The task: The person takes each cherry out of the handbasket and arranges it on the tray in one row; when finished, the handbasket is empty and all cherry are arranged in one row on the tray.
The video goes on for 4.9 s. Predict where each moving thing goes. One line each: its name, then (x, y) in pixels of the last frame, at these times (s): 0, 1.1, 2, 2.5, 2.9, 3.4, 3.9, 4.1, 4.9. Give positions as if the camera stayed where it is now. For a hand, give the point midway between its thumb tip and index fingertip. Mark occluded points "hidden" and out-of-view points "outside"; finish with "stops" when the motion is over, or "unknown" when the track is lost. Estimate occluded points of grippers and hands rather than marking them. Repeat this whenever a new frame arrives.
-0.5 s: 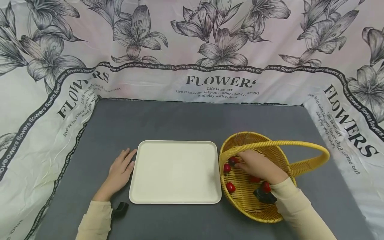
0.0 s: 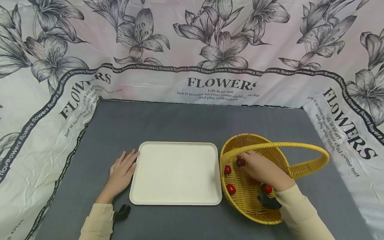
red cherry: (241, 162) (169, 180) (152, 151) stops
right hand: (240, 164) (170, 183) (156, 150) (157, 150) (159, 158) (201, 190) (258, 177) (260, 175) (259, 173)

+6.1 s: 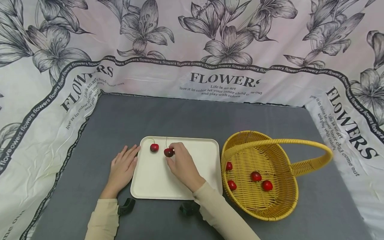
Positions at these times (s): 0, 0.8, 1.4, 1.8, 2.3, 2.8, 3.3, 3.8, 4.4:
red cherry: (267, 186) (267, 186) (267, 186) (267, 186) (267, 185) (262, 178) (225, 194) (187, 172) (177, 149)
right hand: (172, 152) (174, 152) (226, 184) (260, 184) (265, 184) (259, 177) (219, 194) (187, 169) (179, 148)

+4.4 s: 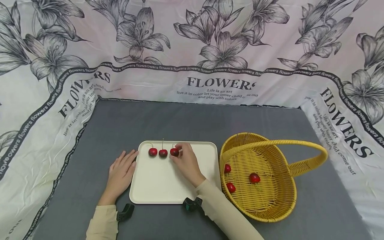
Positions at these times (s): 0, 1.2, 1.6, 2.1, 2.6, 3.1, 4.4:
red cherry: (254, 178) (254, 178) (254, 178) (254, 178) (254, 180) (256, 175) (183, 163)
right hand: (177, 151) (182, 160) (231, 178) (255, 177) (251, 180) (252, 174) (183, 161)

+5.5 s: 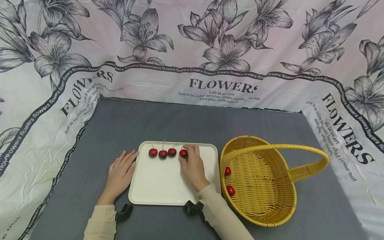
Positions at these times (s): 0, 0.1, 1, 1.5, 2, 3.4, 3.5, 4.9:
red cherry: (227, 171) (227, 171) (227, 171) (227, 171) (228, 172) (201, 169) (195, 167) (196, 155)
right hand: (185, 151) (185, 151) (220, 187) (232, 171) (228, 174) (201, 171) (196, 168) (197, 153)

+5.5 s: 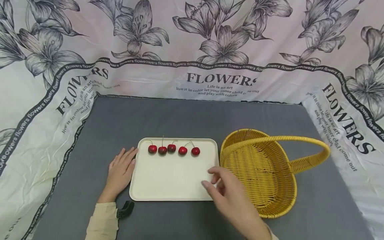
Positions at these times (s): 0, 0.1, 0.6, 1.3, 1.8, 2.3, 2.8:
red cherry: (231, 184) (231, 184) (231, 184) (232, 179) (237, 173) (199, 168) (197, 150)
right hand: (209, 176) (229, 174) (231, 174) (232, 179) (233, 172) (199, 169) (199, 149)

